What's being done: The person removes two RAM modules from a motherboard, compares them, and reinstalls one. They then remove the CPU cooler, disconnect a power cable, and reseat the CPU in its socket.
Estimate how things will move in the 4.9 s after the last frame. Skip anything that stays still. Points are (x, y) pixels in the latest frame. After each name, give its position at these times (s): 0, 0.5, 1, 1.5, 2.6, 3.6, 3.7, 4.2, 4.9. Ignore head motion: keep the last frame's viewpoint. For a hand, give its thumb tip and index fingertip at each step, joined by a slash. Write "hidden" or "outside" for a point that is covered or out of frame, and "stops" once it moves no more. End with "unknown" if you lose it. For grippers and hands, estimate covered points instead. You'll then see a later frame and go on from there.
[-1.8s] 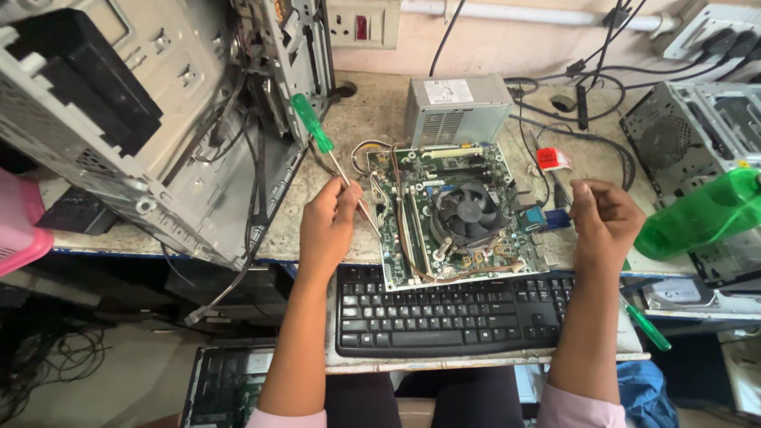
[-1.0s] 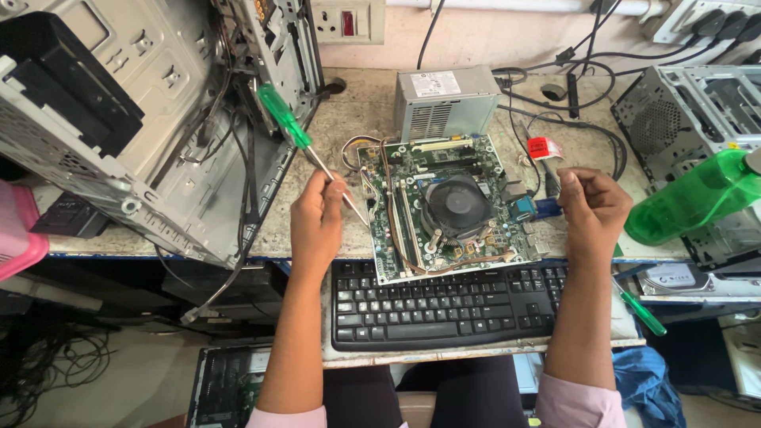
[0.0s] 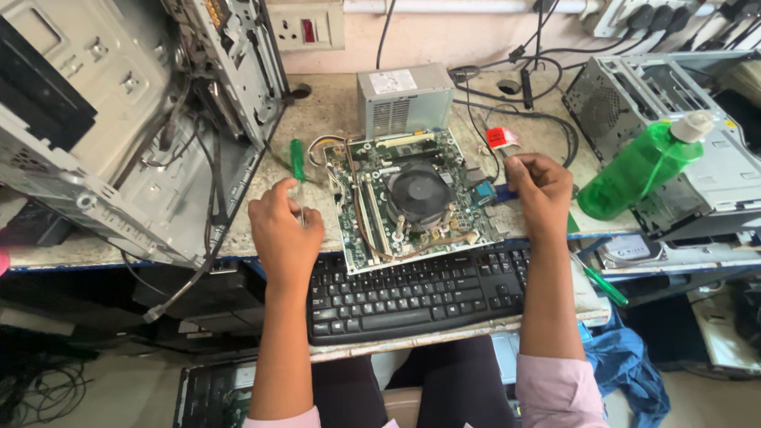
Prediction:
left hand: (308, 212)/(294, 182) (309, 204)/(298, 188) (308, 202)/(298, 189) (308, 204)/(298, 191) (307, 199)/(300, 187) (316, 239)/(321, 209) (324, 240)/(326, 212) (331, 231)/(331, 215) (328, 225)/(326, 215)
right hand: (512, 161)/(508, 163) (509, 160)/(505, 162) (506, 159)/(503, 161) (504, 163)/(501, 164) (513, 203)/(501, 198) (480, 250)/(500, 214) (479, 251)/(500, 217) (477, 250)/(501, 218) (487, 248)/(506, 220)

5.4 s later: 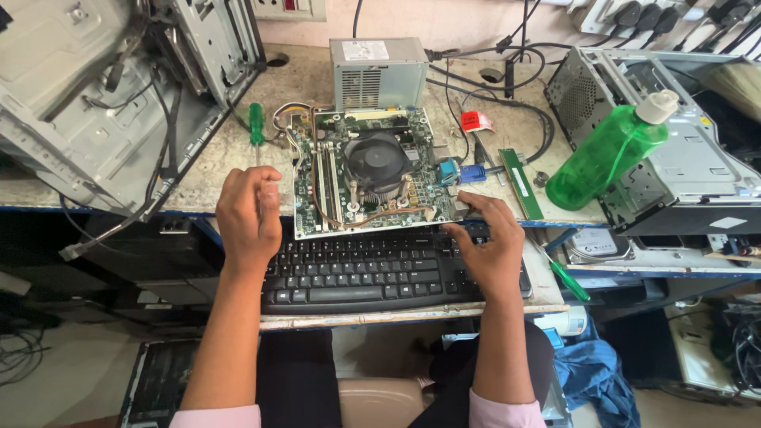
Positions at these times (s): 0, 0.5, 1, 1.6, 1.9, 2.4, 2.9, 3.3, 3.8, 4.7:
right hand: (445, 225)/(462, 194) (446, 225)/(462, 194) (462, 209)/(464, 195) (451, 207)/(453, 196) (451, 205)/(455, 196) (451, 207)/(453, 196) (455, 208)/(455, 197) (459, 195)/(458, 187) (487, 151)/(462, 172) (509, 176)/(472, 185)

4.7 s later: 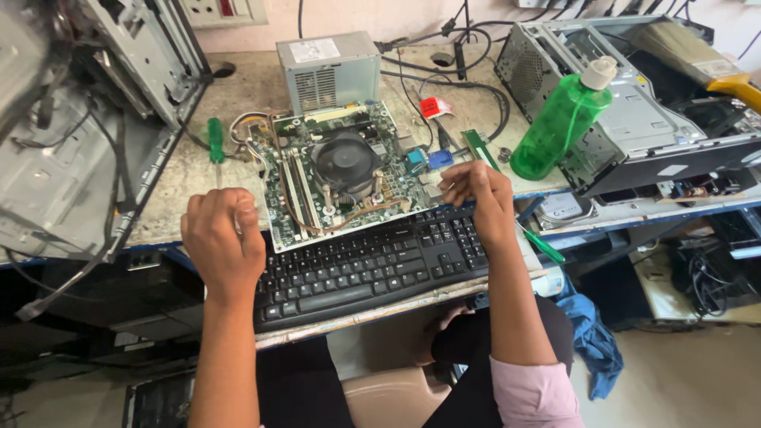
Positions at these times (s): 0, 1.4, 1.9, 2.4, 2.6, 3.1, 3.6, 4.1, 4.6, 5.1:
left hand: (250, 198)/(248, 205) (245, 211)/(241, 197) (273, 213)/(271, 199) (272, 212)/(272, 199) (273, 212)/(273, 199) (273, 212)/(273, 198) (288, 232)/(274, 201) (328, 254)/(276, 193) (327, 249)/(270, 195) (323, 241)/(269, 194)
right hand: (481, 163)/(447, 176) (448, 179)/(441, 180) (451, 201)/(445, 190) (453, 198)/(451, 185) (448, 197)/(445, 181) (447, 205)/(445, 180) stops

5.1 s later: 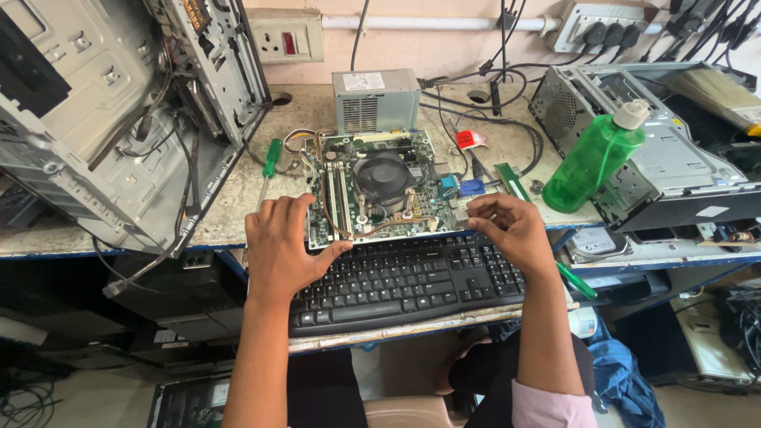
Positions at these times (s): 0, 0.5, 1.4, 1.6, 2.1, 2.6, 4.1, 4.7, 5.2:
right hand: (472, 223)/(471, 207) (473, 222)/(472, 207) (471, 222)/(471, 206) (472, 222)/(471, 207) (470, 222)/(471, 206) (470, 222)/(471, 206) (471, 221)/(470, 206) (477, 208)/(469, 197) (474, 188)/(468, 186)

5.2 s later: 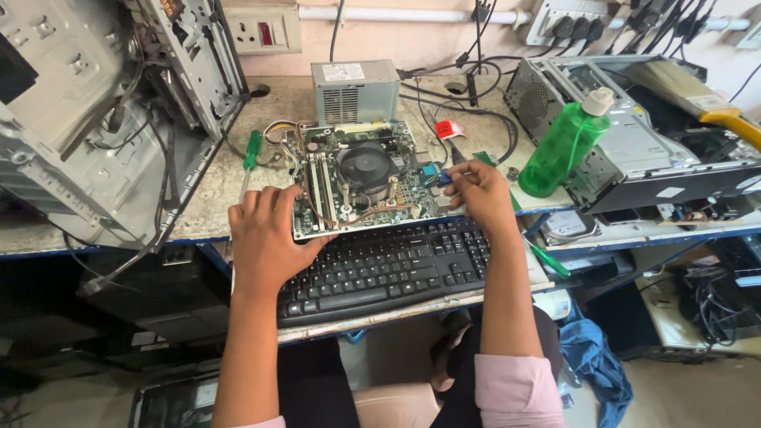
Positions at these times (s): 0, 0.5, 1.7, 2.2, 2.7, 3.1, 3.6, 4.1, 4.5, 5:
right hand: (456, 176)/(450, 174) (459, 171)/(458, 173) (440, 163)/(440, 157) (438, 165)/(438, 159) (437, 165)/(438, 160) (436, 164)/(437, 160) (436, 165)/(438, 161) (436, 164)/(435, 163) (491, 148)/(476, 152) (482, 148)/(472, 152)

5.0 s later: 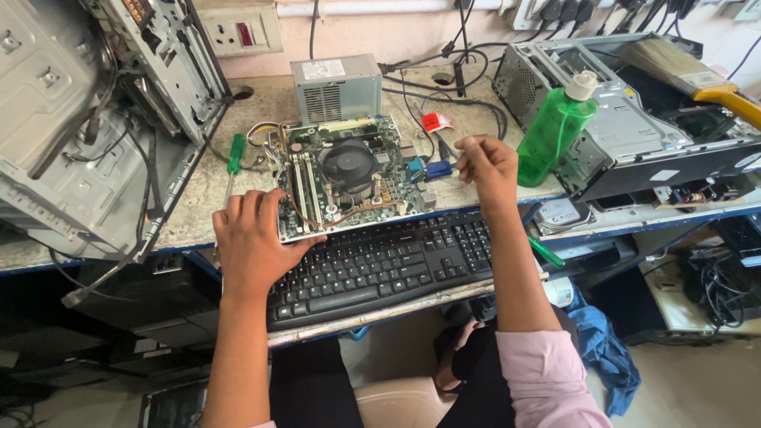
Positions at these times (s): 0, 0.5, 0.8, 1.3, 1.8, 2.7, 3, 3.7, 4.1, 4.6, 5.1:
left hand: (323, 240)/(282, 196) (326, 239)/(273, 186) (324, 240)/(270, 182) (326, 239)/(269, 180) (329, 240)/(274, 182) (308, 314)/(281, 296) (320, 315)/(286, 286) (317, 315)/(290, 283) (309, 277)/(269, 241) (266, 179)/(257, 168) (255, 178)/(242, 169)
right hand: (467, 140)/(458, 145) (452, 179)/(445, 159) (464, 170)/(457, 161) (461, 172)/(454, 164) (455, 172)/(438, 161) (456, 167)/(443, 156) (455, 160)/(446, 153) (451, 158)/(446, 149) (451, 159)/(448, 147) (448, 159)/(441, 150) (449, 159)/(443, 152)

